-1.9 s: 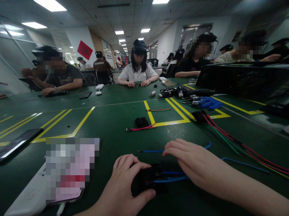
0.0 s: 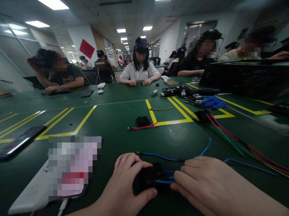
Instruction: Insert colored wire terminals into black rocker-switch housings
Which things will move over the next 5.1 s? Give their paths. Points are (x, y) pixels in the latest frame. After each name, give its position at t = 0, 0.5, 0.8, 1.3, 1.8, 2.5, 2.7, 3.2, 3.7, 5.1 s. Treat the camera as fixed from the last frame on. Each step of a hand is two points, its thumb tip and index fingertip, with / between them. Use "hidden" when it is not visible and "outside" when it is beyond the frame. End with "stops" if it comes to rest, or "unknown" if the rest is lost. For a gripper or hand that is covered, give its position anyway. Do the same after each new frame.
light blue terminal wire: (168, 182) (160, 182) (160, 184) (163, 185) stops
right hand: (174, 182)/(178, 189) (178, 190)/(169, 192) (177, 189)/(167, 191) (178, 192)/(174, 198) (174, 188)/(172, 195) (178, 188)/(173, 197) (178, 188)/(175, 198) (178, 190)/(175, 199) (175, 187)/(172, 196) (177, 187)/(173, 197)

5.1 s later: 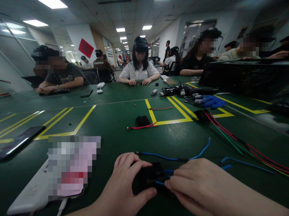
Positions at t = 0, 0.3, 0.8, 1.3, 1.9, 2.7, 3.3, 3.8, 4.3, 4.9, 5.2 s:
right hand: (176, 186)/(172, 196) (178, 189)/(174, 198) (176, 186)/(173, 196) (166, 183)/(169, 187) (178, 189)/(174, 198) (175, 190)/(174, 199) (177, 191)/(175, 199) (176, 191)/(174, 198) stops

